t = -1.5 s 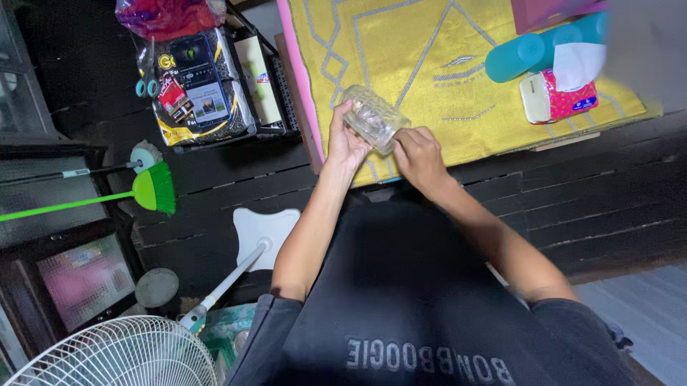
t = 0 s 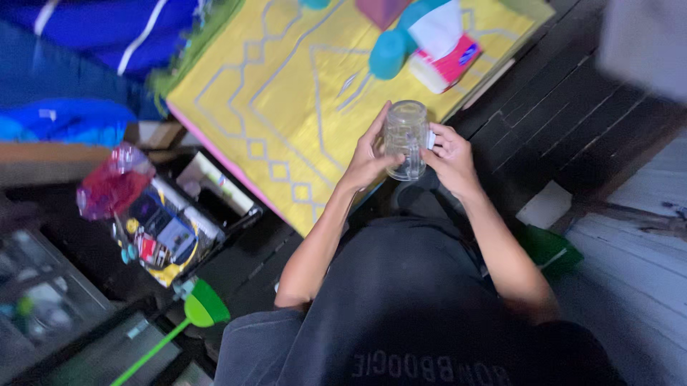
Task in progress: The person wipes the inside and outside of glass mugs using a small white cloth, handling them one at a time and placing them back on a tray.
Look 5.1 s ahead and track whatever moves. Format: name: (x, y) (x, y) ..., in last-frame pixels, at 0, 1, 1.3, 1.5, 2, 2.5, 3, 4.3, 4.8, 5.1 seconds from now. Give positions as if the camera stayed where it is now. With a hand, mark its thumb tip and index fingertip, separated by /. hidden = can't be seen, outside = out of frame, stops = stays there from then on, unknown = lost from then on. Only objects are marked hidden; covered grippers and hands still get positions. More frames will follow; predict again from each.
clear glass mug with handle: (405, 139) (677, 40) outside outside outside outside outside outside outside outside
small crumpled white cloth: (430, 139) outside outside outside outside outside outside outside outside outside
left hand: (404, 161)/(389, 104) (666, 62)/outside outside outside outside outside outside outside outside outside
right hand: (420, 151)/(424, 125) (666, 65)/outside outside outside outside outside outside outside outside outside

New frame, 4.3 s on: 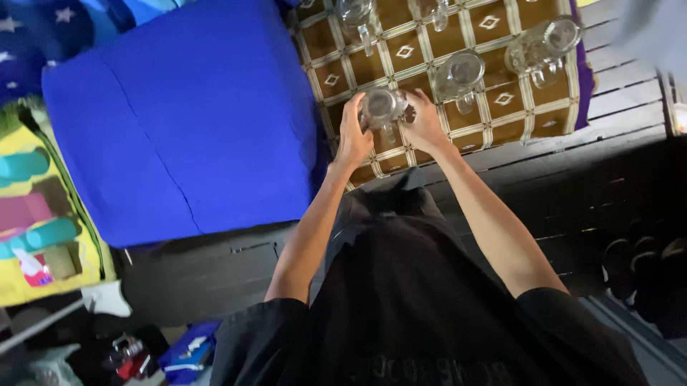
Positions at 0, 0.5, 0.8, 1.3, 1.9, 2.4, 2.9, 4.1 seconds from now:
small crumpled white cloth: (407, 110) (407, 108) (408, 108) (413, 114) (398, 124) (282, 184) (208, 260) (102, 295)
left hand: (365, 129)/(363, 92) (372, 122)/(364, 85) (374, 121)/(364, 84) (375, 125)/(357, 90) (353, 153)/(345, 128) (262, 220)/(239, 208) (203, 287)/(184, 283) (95, 325)/(81, 321)
right hand: (397, 118)/(395, 91) (398, 115)/(399, 87) (397, 112)/(398, 86) (408, 119)/(410, 109) (398, 126)/(397, 115) (282, 187)/(279, 175) (205, 261)/(204, 255) (100, 295)/(99, 291)

